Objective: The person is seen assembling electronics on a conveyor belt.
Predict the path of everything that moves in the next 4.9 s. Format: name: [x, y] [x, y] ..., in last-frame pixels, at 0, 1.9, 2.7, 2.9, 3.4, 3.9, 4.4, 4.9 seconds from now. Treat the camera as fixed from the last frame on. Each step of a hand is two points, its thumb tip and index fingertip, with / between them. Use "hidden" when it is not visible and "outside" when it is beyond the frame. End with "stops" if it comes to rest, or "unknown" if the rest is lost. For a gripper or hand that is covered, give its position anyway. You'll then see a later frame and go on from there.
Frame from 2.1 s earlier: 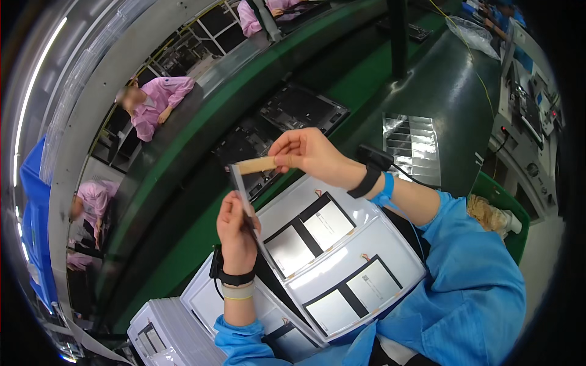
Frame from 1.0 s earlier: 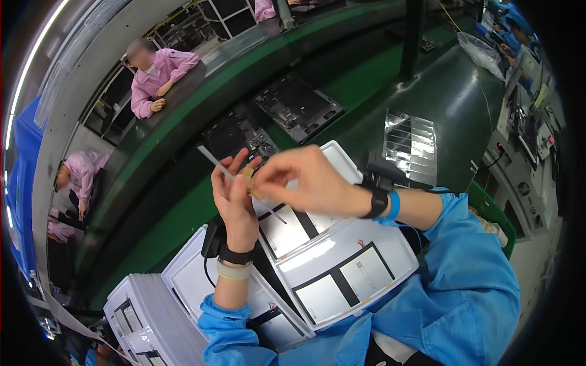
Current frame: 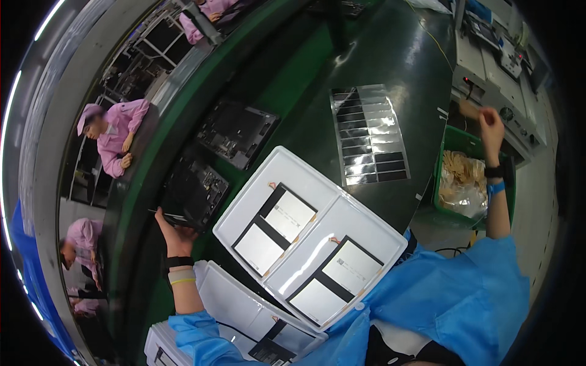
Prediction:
black and silver flat battery: [174, 218] [190, 203] [211, 111] [205, 109] [202, 183] [201, 191] [200, 195] [197, 204]
black tablet chassis: [195, 189] [195, 189] [214, 167] [214, 169] [200, 186] [200, 190] [196, 196] [193, 204]
black tablet chassis: [236, 134] [250, 85] [256, 88] [257, 89] stops
left hand: [158, 207]/[188, 215] [192, 192]/[185, 202] [216, 170]/[208, 176] [216, 174]/[213, 177] [195, 201]/[178, 189] [208, 217]/[183, 189] [206, 220]/[187, 196] [215, 210]/[187, 195]
right hand: [482, 113]/[481, 110] [276, 100]/[264, 85] [214, 89]/[213, 85] [216, 79]/[213, 78] [204, 150]/[203, 147] [212, 169]/[200, 154] [226, 188]/[201, 164] [220, 205]/[198, 186]

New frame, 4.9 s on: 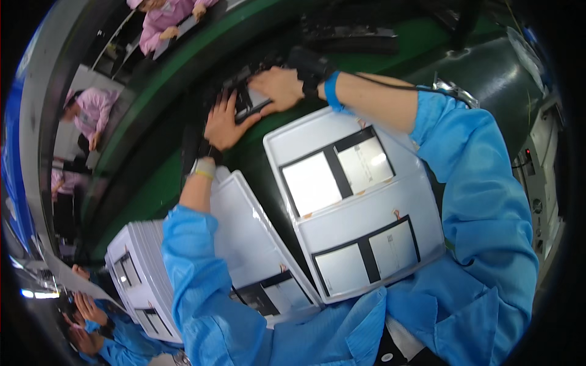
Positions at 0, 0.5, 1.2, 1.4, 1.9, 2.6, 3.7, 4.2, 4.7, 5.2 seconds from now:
black and silver flat battery: [245, 102] [185, 143] stops
black and silver flat battery: [273, 296] [273, 296] [257, 128] [274, 117] [267, 114] [263, 115] [242, 115] [222, 112] [212, 123] [215, 126]
tan adhesive backing strips: hidden hidden hidden [301, 78] hidden hidden hidden [266, 127] [291, 112] [521, 178]
black tablet chassis: [245, 99] [184, 135] stops
left hand: [257, 118]/[231, 90] [272, 313]/[256, 281] [257, 121]/[240, 103] [265, 107]/[261, 93] [283, 109]/[241, 85] [283, 110]/[238, 80] [255, 104]/[220, 83] [210, 107]/[211, 85] [165, 117]/[213, 73] [170, 109]/[223, 71]
right hand: [264, 116]/[249, 86] [264, 114]/[253, 85] [291, 90]/[285, 78] [312, 76]/[307, 72] [293, 104]/[290, 96] [288, 106]/[278, 96] [287, 131]/[283, 120] [295, 133]/[288, 123] [322, 99]/[317, 90] [531, 183]/[532, 181]

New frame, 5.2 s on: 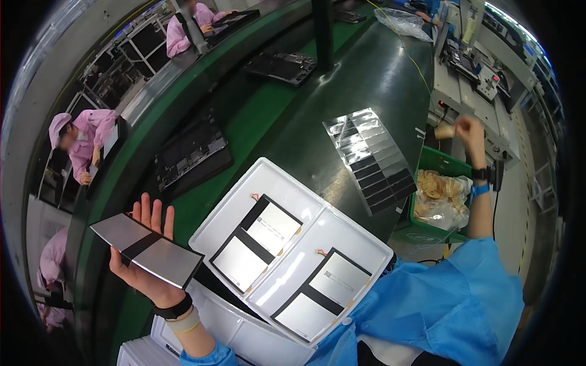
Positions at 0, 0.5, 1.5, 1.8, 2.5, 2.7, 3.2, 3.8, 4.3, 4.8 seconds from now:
black and silver flat battery: [146, 249] [219, 193] [276, 151] [285, 148] [267, 144] [260, 145] [190, 103] [174, 162] [178, 178] [178, 201]
black tablet chassis: [190, 156] [190, 156] [162, 174] [131, 171] [166, 192] [178, 182] [193, 170] [182, 177] [179, 183] [177, 199]
left hand: [110, 246]/[135, 204] [236, 202]/[189, 145] [168, 174]/[168, 183] [125, 164]/[117, 169] [168, 161]/[165, 157] [189, 182]/[183, 183] [195, 186]/[189, 186] [194, 198]/[188, 197] [182, 200]/[180, 201] [172, 240]/[145, 209]
right hand: [457, 127]/[457, 125] [344, 92]/[329, 90] [270, 120]/[275, 117] [269, 116]/[267, 110] [257, 115]/[253, 108] [258, 111]/[253, 105] [204, 64]/[204, 60] [181, 125]/[182, 125] [182, 144]/[184, 144] [184, 171]/[183, 168]

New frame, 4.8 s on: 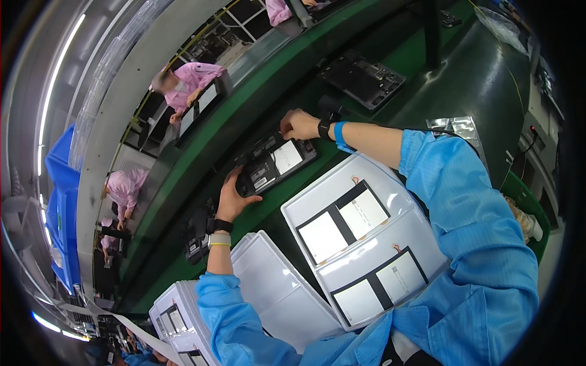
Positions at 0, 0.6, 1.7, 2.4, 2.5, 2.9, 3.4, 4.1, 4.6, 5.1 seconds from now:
black and silver flat battery: [275, 165] [270, 171] [261, 173] hidden hidden hidden hidden [227, 221] stops
black and silver flat battery: hidden hidden hidden hidden hidden [240, 293] [240, 293] [242, 287] [272, 195] [275, 191]
black tablet chassis: [275, 163] [268, 168] [256, 171] hidden hidden hidden hidden [224, 212] stops
white plastic tray: [273, 291] [273, 291] [273, 291] [263, 311] [236, 323] outside outside hidden hidden hidden
left hand: [259, 199]/[240, 166] [261, 199]/[249, 164] [259, 193]/[237, 180] [237, 325]/[227, 324] [207, 354]/[206, 347] outside outside [258, 297]/[224, 276] [276, 193]/[248, 173] [269, 180]/[275, 165]
right hand: [286, 138]/[285, 134] [298, 176]/[271, 146] [290, 173]/[276, 155] [238, 252]/[240, 245] [215, 271]/[213, 265] [239, 294]/[239, 289] [270, 281]/[271, 273] [297, 289]/[292, 277] [294, 170]/[288, 157] [295, 146]/[294, 144]

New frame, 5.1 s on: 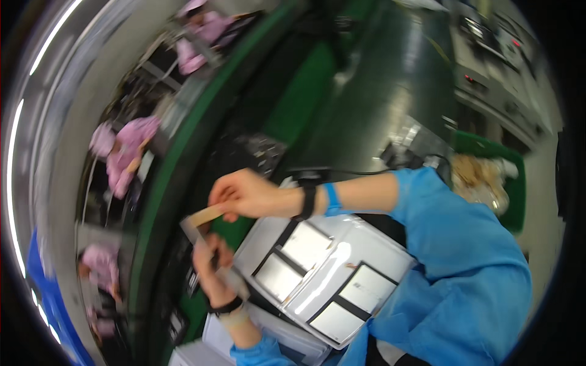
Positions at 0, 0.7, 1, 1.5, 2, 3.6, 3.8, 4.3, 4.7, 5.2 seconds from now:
black and silver flat battery: [212, 256] [370, 186] [346, 180] [241, 181] [217, 245] [179, 268] [199, 248] [235, 181] [239, 165] [217, 139]
tan adhesive backing strips: [205, 216] [485, 110] hidden [241, 102] hidden [342, 114] [481, 125] hidden hidden hidden
clear sheet of black tape strips: [414, 146] [405, 140] [402, 136] [361, 110] stops
left hand: [206, 247]/[208, 229] [374, 156]/[384, 151] [350, 155]/[363, 135] [239, 156]/[233, 150] [221, 230]/[185, 219] [153, 263]/[181, 243] [173, 239]/[207, 234] [216, 155]/[244, 169] [256, 182]/[226, 143] [224, 173]/[194, 166]
right hand: [217, 208]/[215, 206] [502, 26]/[495, 10] unknown

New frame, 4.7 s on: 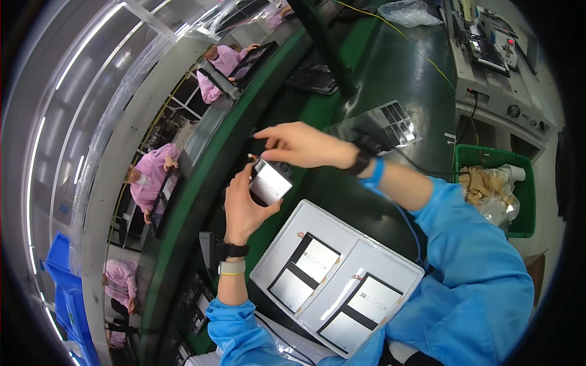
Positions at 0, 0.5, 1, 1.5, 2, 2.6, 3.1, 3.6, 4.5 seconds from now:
black and silver flat battery: [262, 185] [242, 162] [256, 162] [256, 163] [256, 171] [255, 168] [253, 163] [249, 165] [235, 150]
black tablet chassis: [261, 194] [261, 194] [254, 191] [253, 196] [251, 203] [250, 207] [251, 209] [247, 213] [226, 237]
left hand: [276, 200]/[250, 166] [247, 193]/[220, 186] [256, 199]/[251, 201] [246, 202]/[244, 205] [241, 209]/[243, 211] [237, 209]/[242, 214] [237, 216]/[240, 219] [234, 217]/[238, 223] [193, 271]/[193, 263]
right hand: [271, 156]/[266, 145] [257, 137]/[257, 134] [266, 138]/[267, 136] [265, 140]/[266, 138] [264, 145]/[264, 144] [262, 141]/[261, 139] [262, 133]/[263, 131] [263, 132]/[263, 133] [267, 132]/[262, 133]

